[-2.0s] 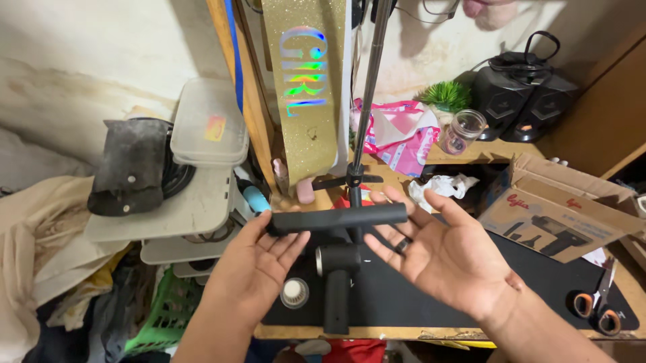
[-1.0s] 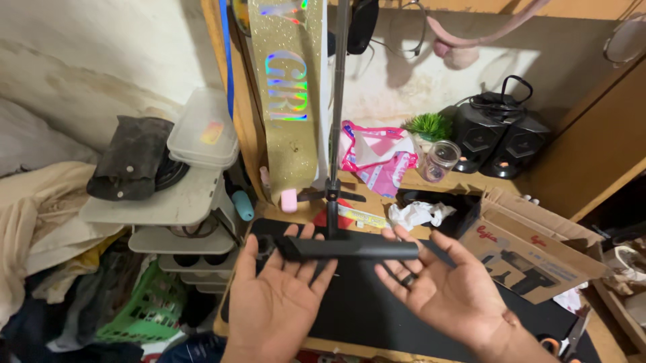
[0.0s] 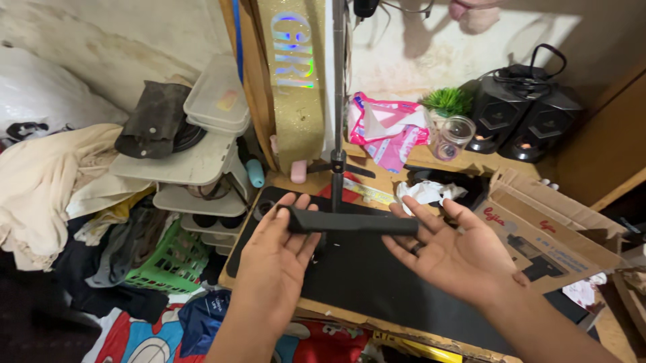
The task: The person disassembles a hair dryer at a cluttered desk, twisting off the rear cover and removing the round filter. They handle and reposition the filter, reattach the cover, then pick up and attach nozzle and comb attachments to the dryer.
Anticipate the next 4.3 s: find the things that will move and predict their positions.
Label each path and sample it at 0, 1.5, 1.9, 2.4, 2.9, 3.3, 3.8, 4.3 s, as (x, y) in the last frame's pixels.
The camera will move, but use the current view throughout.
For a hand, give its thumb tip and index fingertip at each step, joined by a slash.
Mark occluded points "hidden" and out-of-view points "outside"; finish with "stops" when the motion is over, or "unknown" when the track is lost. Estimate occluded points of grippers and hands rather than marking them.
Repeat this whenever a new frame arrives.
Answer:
long black nozzle attachment with brush tip: (351, 223) (322, 213) (312, 203) (344, 220) (375, 233) (352, 233) (392, 229) (367, 231)
left hand: (279, 216)/(290, 200) (263, 181)/(271, 173) (251, 168)/(252, 178) (286, 210)/(290, 213) (312, 217)/(312, 211) (297, 214)/(286, 212) (386, 273)/(378, 283) (387, 273)/(401, 302)
right hand: (447, 201)/(401, 200) (373, 226)/(359, 227) (373, 205)/(358, 221) (412, 225)/(399, 232) (434, 224)/(420, 269) (431, 201)/(381, 215) (411, 188)/(388, 185) (355, 170)/(320, 171)

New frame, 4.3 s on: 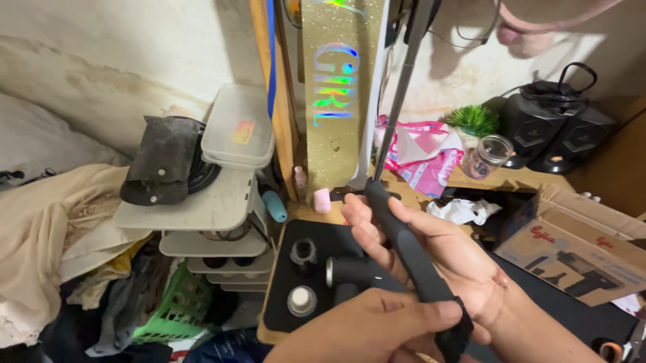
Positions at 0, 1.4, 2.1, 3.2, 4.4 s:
long black nozzle attachment with brush tip: (416, 264) (372, 265) (367, 228) (384, 249) (456, 295)
left hand: (447, 310)/(465, 339) (348, 234)/(373, 230) (321, 168)/(350, 158) (366, 227)/(356, 220) (327, 284)/(338, 287)
right hand: (394, 200)/(352, 202) (385, 299)/(355, 268) (440, 278)/(371, 279) (447, 244)/(437, 271) (450, 307)/(452, 280)

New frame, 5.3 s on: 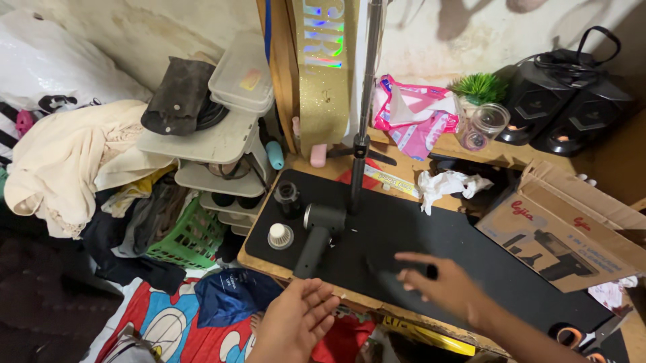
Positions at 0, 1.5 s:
long black nozzle attachment with brush tip: (406, 274) (396, 258)
left hand: (307, 279)/(321, 281) (263, 218)/(266, 214)
right hand: (409, 271)/(401, 255) (388, 258)/(398, 253)

